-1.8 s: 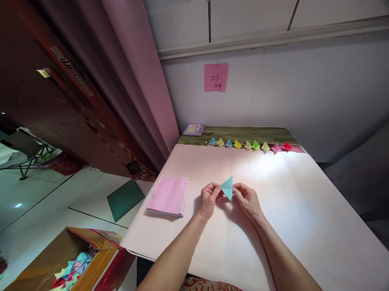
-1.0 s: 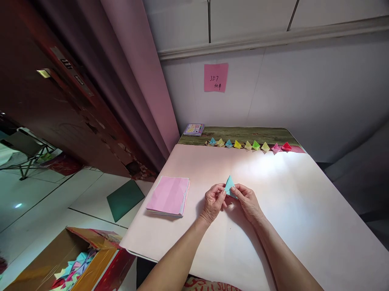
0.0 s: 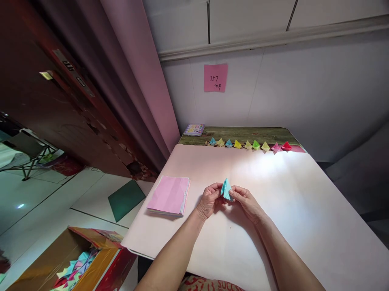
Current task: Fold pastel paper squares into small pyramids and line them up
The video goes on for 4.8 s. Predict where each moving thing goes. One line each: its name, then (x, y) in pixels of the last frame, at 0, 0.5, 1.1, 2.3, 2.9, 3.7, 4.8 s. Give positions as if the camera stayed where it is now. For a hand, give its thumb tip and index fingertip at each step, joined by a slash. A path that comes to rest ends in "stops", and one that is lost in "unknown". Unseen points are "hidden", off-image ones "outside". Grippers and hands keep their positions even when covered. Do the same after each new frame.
left hand: (224, 188)/(227, 187) (225, 192)/(224, 191) (225, 190)/(223, 186) (233, 199)/(229, 200) (223, 189)/(218, 185) (227, 193)/(226, 190) (225, 188)/(226, 191)
right hand: (230, 191)/(230, 199) (231, 191)/(231, 197) (233, 191)/(232, 194) (231, 190)/(231, 191) (227, 198)/(232, 200) (232, 190)/(230, 189) (231, 189)/(230, 192)

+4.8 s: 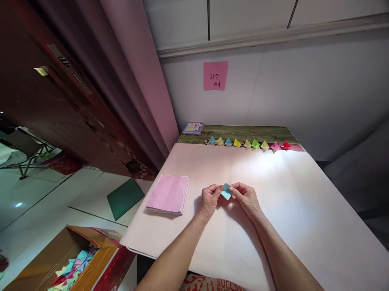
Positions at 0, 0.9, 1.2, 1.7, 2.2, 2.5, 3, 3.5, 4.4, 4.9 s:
right hand: (230, 188)/(229, 191) (231, 188)/(230, 191) (231, 188)/(229, 190) (230, 188)/(231, 183) (230, 187)/(230, 190) (230, 188)/(230, 190) (230, 189)/(229, 190) (228, 190)/(227, 189) (229, 188)/(231, 193) (226, 191)/(233, 197)

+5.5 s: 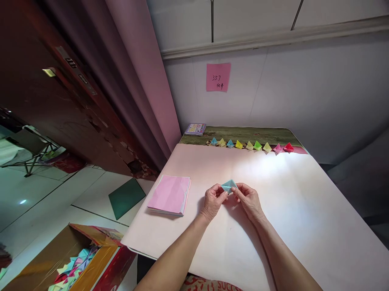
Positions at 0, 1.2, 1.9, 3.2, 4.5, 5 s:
light blue folded paper: (229, 187) (227, 188) (227, 187) (227, 192) (230, 195) (225, 188)
left hand: (229, 193)/(227, 193) (225, 189)/(224, 191) (224, 187)/(222, 187) (226, 190)/(224, 191) (225, 190)/(225, 198) (221, 186)/(223, 193)

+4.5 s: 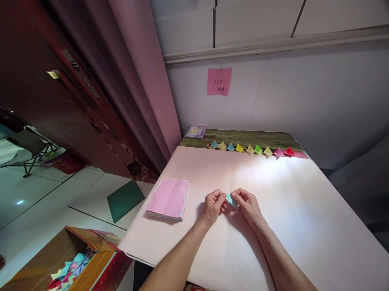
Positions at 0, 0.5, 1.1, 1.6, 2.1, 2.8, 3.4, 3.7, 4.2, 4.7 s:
light blue folded paper: (231, 200) (226, 192) (226, 194) (229, 198) (226, 195) (229, 193) (228, 199) (228, 197) (228, 199) (228, 192)
left hand: (226, 194)/(226, 202) (221, 190)/(223, 197) (221, 189)/(222, 191) (226, 193)/(226, 191) (222, 191)/(221, 190) (227, 194)/(226, 192) (224, 193)/(223, 191) (225, 193)/(223, 191) (226, 194)/(223, 192) (228, 196)/(224, 196)
right hand: (232, 193)/(233, 199) (230, 194)/(233, 201) (232, 196)/(230, 192) (233, 193)/(232, 195) (227, 207)/(228, 190) (231, 194)/(231, 196) (234, 195)/(229, 196) (231, 194)/(230, 200) (230, 196)/(232, 201) (231, 195)/(233, 198)

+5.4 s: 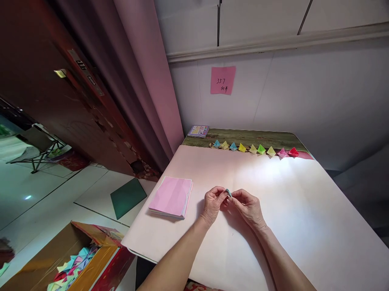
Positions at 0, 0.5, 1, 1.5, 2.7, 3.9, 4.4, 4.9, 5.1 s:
left hand: (228, 192)/(228, 194) (230, 196)/(228, 198) (232, 199)/(226, 189) (236, 199)/(234, 204) (232, 199)/(231, 194) (230, 195)/(229, 196) (229, 194)/(227, 195) (227, 194)/(225, 189) (229, 195)/(226, 190)
right hand: (231, 198)/(231, 197) (233, 196)/(232, 197) (231, 197)/(230, 195) (238, 191)/(238, 195) (236, 194)/(234, 193) (232, 196)/(231, 197) (231, 194)/(232, 193) (231, 195)/(231, 193) (229, 195)/(231, 202)

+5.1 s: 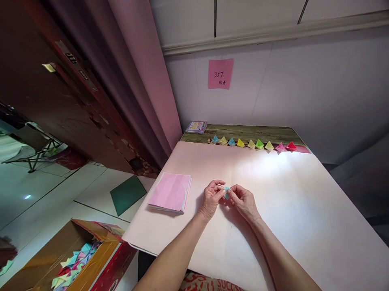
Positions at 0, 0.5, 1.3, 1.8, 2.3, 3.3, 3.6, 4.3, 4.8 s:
light blue folded paper: (227, 192) (228, 191) (228, 193) (229, 189) (230, 189) (229, 193) (229, 192) (223, 201) (228, 196)
left hand: (227, 190)/(224, 185) (225, 188)/(225, 186) (232, 194)/(229, 189) (230, 193)/(227, 187) (230, 190)/(229, 188) (228, 190)/(227, 192) (232, 195)/(228, 183) (217, 183)/(223, 183) (226, 191)/(228, 192)
right hand: (227, 190)/(229, 196) (231, 187)/(232, 195) (232, 189)/(232, 190) (231, 193)/(229, 186) (232, 191)/(230, 190) (230, 191)/(230, 193) (238, 184)/(232, 184) (226, 201)/(226, 200) (232, 192)/(230, 193)

